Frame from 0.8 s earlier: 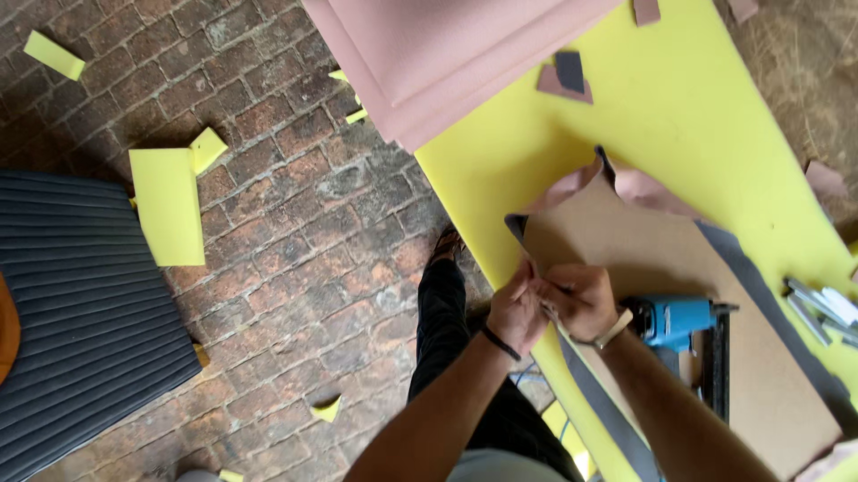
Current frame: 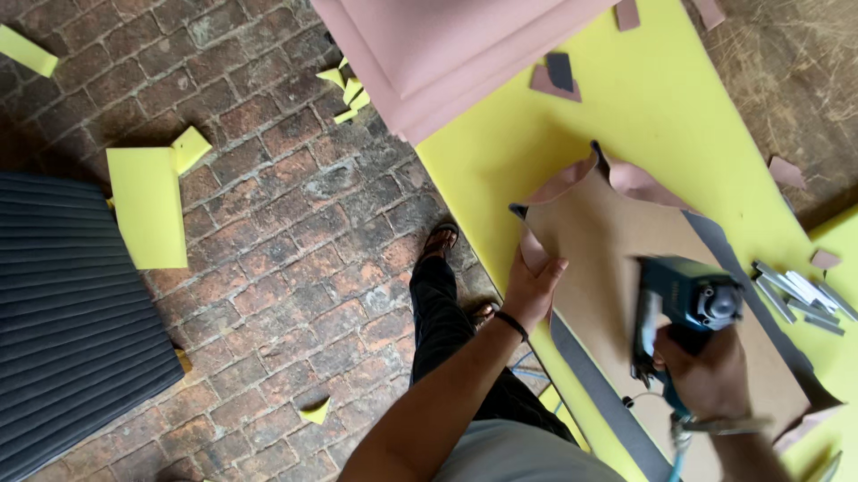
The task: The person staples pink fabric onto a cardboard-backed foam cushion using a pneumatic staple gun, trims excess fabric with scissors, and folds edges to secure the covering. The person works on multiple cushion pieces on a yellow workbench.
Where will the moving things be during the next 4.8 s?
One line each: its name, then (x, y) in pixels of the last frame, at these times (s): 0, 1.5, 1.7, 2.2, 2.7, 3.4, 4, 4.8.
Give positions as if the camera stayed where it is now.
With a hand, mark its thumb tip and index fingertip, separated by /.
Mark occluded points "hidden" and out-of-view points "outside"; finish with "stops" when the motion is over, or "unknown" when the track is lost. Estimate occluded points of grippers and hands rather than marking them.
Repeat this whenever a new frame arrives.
blue pneumatic staple gun: (686, 319) (671, 322) (637, 300) (529, 250) (600, 290) (622, 312) (630, 313) (684, 318)
cardboard-backed cushion with pink fabric cover: (657, 321) (675, 344) (675, 344) (675, 344) (675, 344) (675, 344) (675, 344) (656, 317)
left hand: (563, 261)/(541, 229) (595, 331)/(597, 273) (574, 332)/(572, 251) (507, 343)/(478, 280) (567, 334)/(558, 280) (576, 391)/(579, 346) (556, 289)/(578, 321) (505, 280)/(516, 253)
right hand: (656, 335)/(669, 312) (660, 343)/(631, 302) (619, 319)/(584, 280) (544, 244)/(518, 231) (601, 300)/(567, 276) (614, 296)/(594, 308) (637, 324)/(592, 289) (516, 273)/(542, 267)

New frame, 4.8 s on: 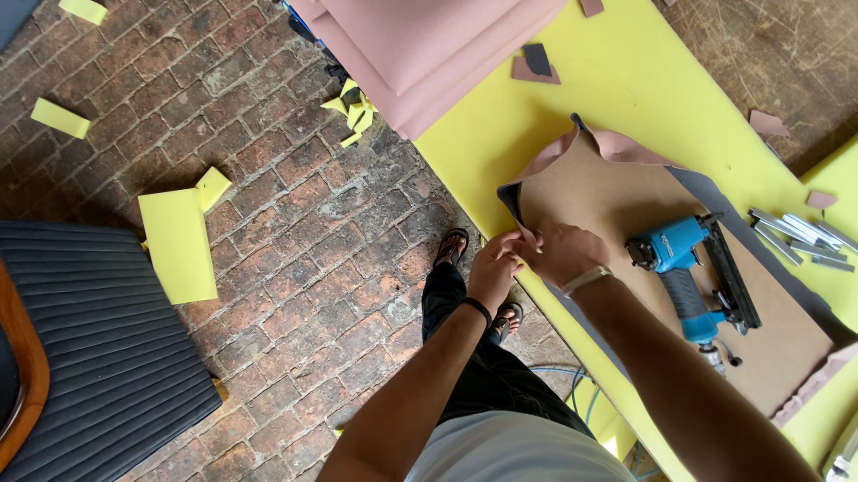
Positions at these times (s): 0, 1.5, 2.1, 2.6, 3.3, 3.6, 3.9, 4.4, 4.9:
blue pneumatic staple gun: (689, 268) (694, 237) (598, 236) (691, 283) (699, 317) stops
cardboard-backed cushion with pink fabric cover: (664, 274) (658, 277) (659, 274) (661, 305) (657, 338) (661, 338) (662, 345) (666, 345) (659, 354)
left hand: (514, 262)/(522, 235) (556, 228)/(546, 218) (565, 232)/(550, 217) (482, 215)/(474, 231) (547, 174)/(554, 202) (549, 163)/(566, 200) (574, 208)/(573, 235) (558, 229)/(567, 236) (568, 243)/(569, 238)
right hand: (521, 249)/(546, 242) (678, 273)/(725, 250) (595, 261)/(615, 257) (654, 313)/(703, 271) (562, 198)/(534, 216) (555, 221)/(534, 235) (548, 235)/(532, 259) (563, 234)/(565, 239) (627, 324)/(669, 321)

